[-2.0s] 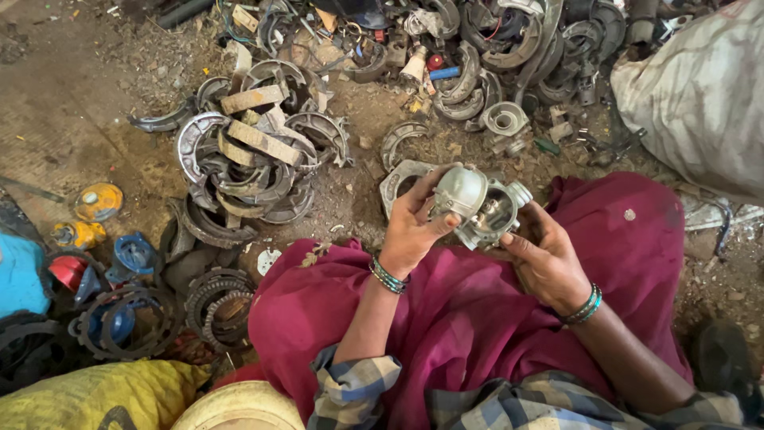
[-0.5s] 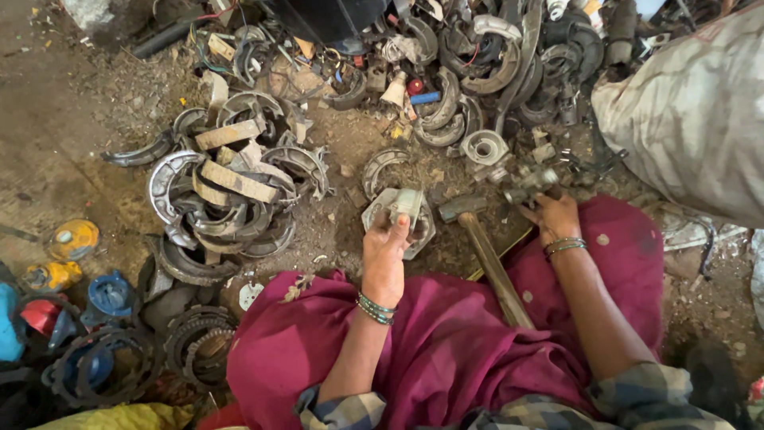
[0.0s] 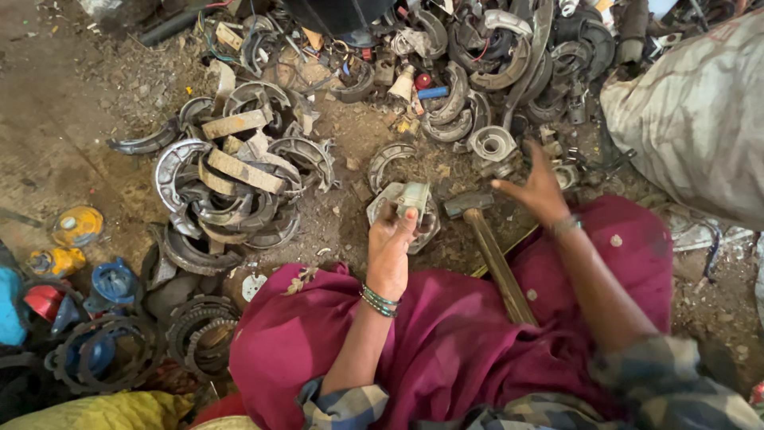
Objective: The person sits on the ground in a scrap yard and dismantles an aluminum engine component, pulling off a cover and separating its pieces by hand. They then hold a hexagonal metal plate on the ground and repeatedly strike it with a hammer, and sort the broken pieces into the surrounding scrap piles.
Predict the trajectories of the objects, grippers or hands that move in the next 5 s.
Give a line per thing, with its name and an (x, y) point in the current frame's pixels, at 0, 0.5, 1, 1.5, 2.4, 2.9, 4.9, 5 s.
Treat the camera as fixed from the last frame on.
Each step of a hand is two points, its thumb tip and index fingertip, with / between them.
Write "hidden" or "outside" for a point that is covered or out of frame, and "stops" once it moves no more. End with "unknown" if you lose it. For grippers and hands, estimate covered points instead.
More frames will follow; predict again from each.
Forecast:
domed metal carburetor bowl cover: (413, 199) (420, 200) (419, 201) (421, 203) (420, 203) (410, 209) (408, 242) (409, 237)
carburetor body with round cup top: (493, 148) (500, 145) (546, 132) (547, 138) (518, 144) (486, 149) stops
left hand: (412, 211)/(410, 190) (420, 211)/(420, 195) (419, 213)/(418, 194) (419, 215)/(418, 193) (422, 214)/(420, 199) (410, 219)/(409, 209) (410, 254)/(403, 237) (410, 249)/(401, 230)
right hand: (483, 187)/(521, 137) (491, 157)/(504, 128) (572, 131)/(544, 121) (577, 138)/(534, 132) (524, 148)/(531, 129) (481, 166)/(498, 141) unknown

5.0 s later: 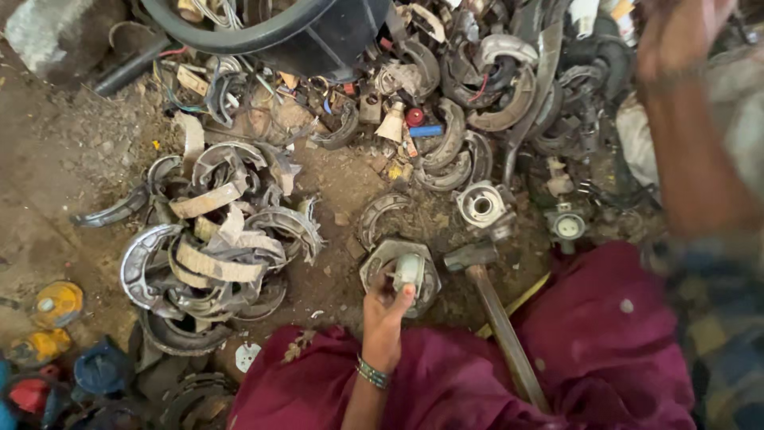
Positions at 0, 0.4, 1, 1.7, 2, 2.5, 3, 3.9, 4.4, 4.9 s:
domed metal carburetor bowl cover: (409, 271) (427, 244) (430, 212) (470, 226) (482, 247) (490, 259) (488, 262) (463, 233) (469, 247) (466, 242)
carburetor body with oval flange: hidden (554, 176) (523, 194) (513, 194) (517, 196) (521, 203) (513, 203) (496, 231) (502, 233) (500, 236)
left hand: (411, 287)/(401, 261) (436, 265)/(416, 232) (427, 228)/(430, 218) (482, 255)/(455, 205) (496, 274)/(468, 223) (496, 283)/(473, 241) (496, 286)/(475, 240) (468, 261)/(455, 208) (479, 271)/(462, 230) (474, 264)/(460, 225)
right hand: outside (566, 177)/(556, 159) (529, 213)/(503, 204) (534, 207)/(505, 205) (530, 214)/(502, 211) (531, 228)/(500, 214) (522, 227)/(494, 221) (511, 240)/(478, 242) (518, 235)/(489, 250) (516, 236)/(488, 256)

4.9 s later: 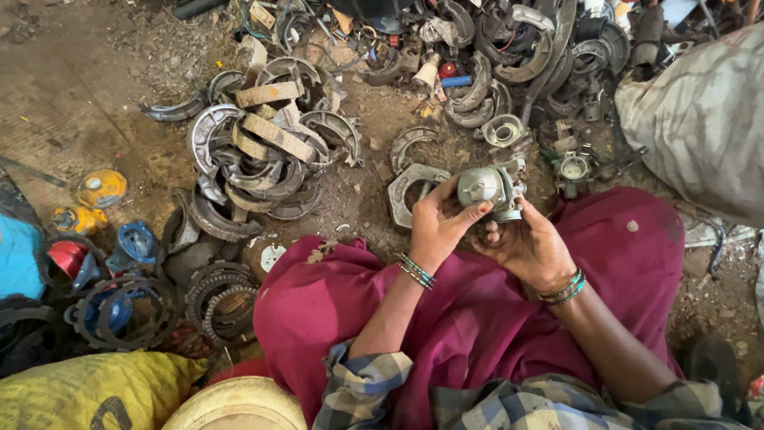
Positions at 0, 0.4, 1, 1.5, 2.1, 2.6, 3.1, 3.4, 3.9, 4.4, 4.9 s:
domed metal carburetor bowl cover: (480, 189) (482, 191) (489, 212) (527, 286) (480, 226) (499, 221) (534, 238) (527, 244) (495, 208) (474, 194) (469, 198)
carburetor body with oval flange: (509, 193) (510, 193) (521, 201) (562, 262) (511, 203) (519, 196) (536, 206) (530, 212) (514, 201) (500, 202) (499, 203)
left hand: (486, 206)/(475, 175) (493, 213)/(472, 167) (509, 243)/(476, 172) (515, 296)/(526, 255) (505, 256)/(458, 181) (514, 245)/(482, 188) (519, 262)/(515, 210) (519, 264)/(504, 215) (518, 238)/(471, 172) (487, 221)/(451, 161) (480, 223)/(461, 167)
right hand: (523, 196)/(496, 210) (522, 199)/(495, 212) (536, 217)/(507, 207) (555, 267)/(517, 221) (536, 225)/(516, 217) (525, 233)/(505, 211) (561, 237)/(514, 216) (569, 248)/(510, 222) (527, 223)/(498, 217) (505, 223)/(486, 225) (501, 225)/(490, 214)

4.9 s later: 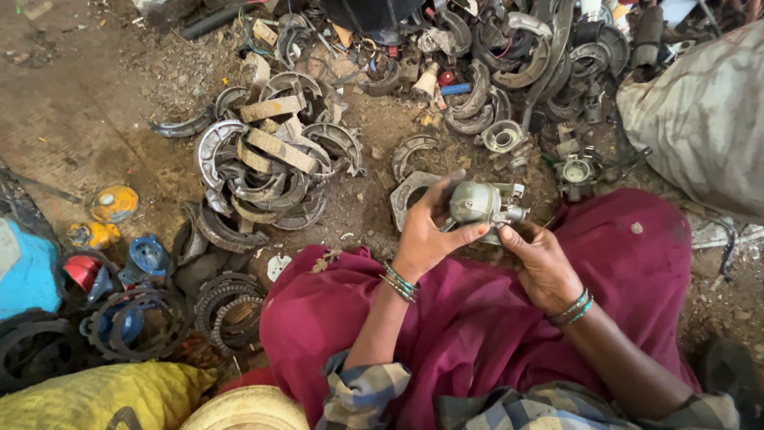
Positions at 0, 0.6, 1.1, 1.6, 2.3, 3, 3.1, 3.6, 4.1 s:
domed metal carburetor bowl cover: (472, 203) (465, 214) (460, 246) (486, 271) (458, 210) hidden hidden hidden hidden
carburetor body with oval flange: (503, 208) (498, 216) (506, 239) (533, 260) (493, 216) (422, 163) (419, 160) (425, 169) (439, 172)
left hand: (483, 228)/(462, 173) (473, 251)/(460, 175) (463, 283)/(446, 182) (479, 296)/(491, 242) (470, 238)/(440, 161) (389, 181)/(402, 168) (387, 179)/(397, 167) (405, 182)/(408, 172) (418, 184)/(418, 173)
right hand: (505, 229)/(494, 219) (495, 249)/(501, 223) (495, 277)/(526, 218) (515, 273)/(524, 228) (525, 236)/(518, 223) (529, 222)/(520, 214) (523, 224)/(514, 216) (460, 244)/(467, 190) (464, 204)/(479, 164)

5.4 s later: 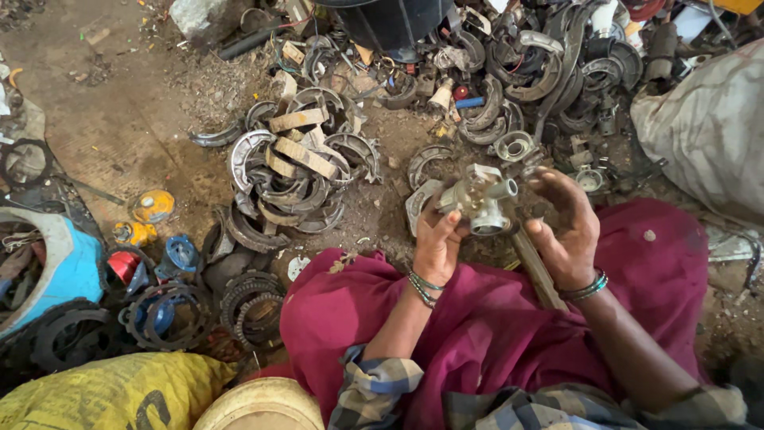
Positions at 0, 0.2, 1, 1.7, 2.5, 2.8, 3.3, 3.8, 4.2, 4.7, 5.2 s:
domed metal carburetor bowl cover: (457, 198) (460, 205) (468, 226) (474, 241) (483, 235) (469, 224) (457, 215) (469, 209) (474, 210) (484, 206) (482, 211)
carburetor body with oval flange: (485, 201) (486, 210) (489, 215) (489, 225) (485, 221) (472, 239) (460, 239) (470, 233) (473, 234) (486, 232) (481, 237)
left hand: (455, 215)/(454, 180) (452, 219)/(461, 186) (454, 210)/(475, 199) (463, 220)/(474, 233) (470, 219)/(459, 234) (457, 206)/(453, 213) (439, 198)/(440, 207) (450, 191)/(453, 201) (452, 192)/(451, 206) (453, 192)/(448, 207) (451, 197)/(450, 214)
right hand: (525, 222)/(548, 169) (501, 272)/(539, 181) (494, 256)/(518, 189) (499, 246)/(496, 213) (502, 220)/(479, 234) (506, 210)/(475, 222) (493, 212)/(464, 222) (493, 208)/(468, 215) (498, 207)/(474, 211) (507, 203)/(468, 224) (503, 209)/(466, 223)

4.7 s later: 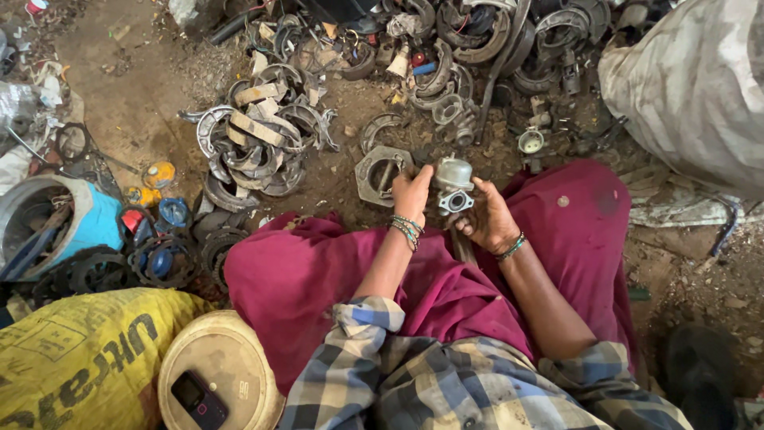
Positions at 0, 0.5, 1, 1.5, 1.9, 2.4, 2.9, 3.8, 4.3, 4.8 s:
domed metal carburetor bowl cover: (454, 173) (454, 178) (458, 182) (447, 190) (448, 188) (440, 186) (455, 183) hidden hidden hidden
carburetor body with oval flange: (455, 198) (452, 203) (456, 208) (452, 215) (453, 213) (454, 206) (469, 204) (427, 173) (417, 171) (417, 170)
left hand: (431, 161)/(426, 176) (429, 166)/(429, 183) (436, 174)/(447, 174) (424, 180)/(440, 178) (427, 179)/(437, 171) (422, 189)/(427, 168) (440, 186)/(445, 161) (410, 170)/(416, 165) (400, 168)/(411, 164) (399, 166)/(410, 161)
right hand: (475, 169)/(439, 191) (473, 175)/(439, 190) (475, 180)/(445, 189) (473, 177)/(438, 203) (466, 181)/(443, 197) (468, 178)/(449, 210) (482, 181)/(456, 210) (557, 163)/(539, 171) (499, 184)/(506, 180) (493, 188)/(502, 178)

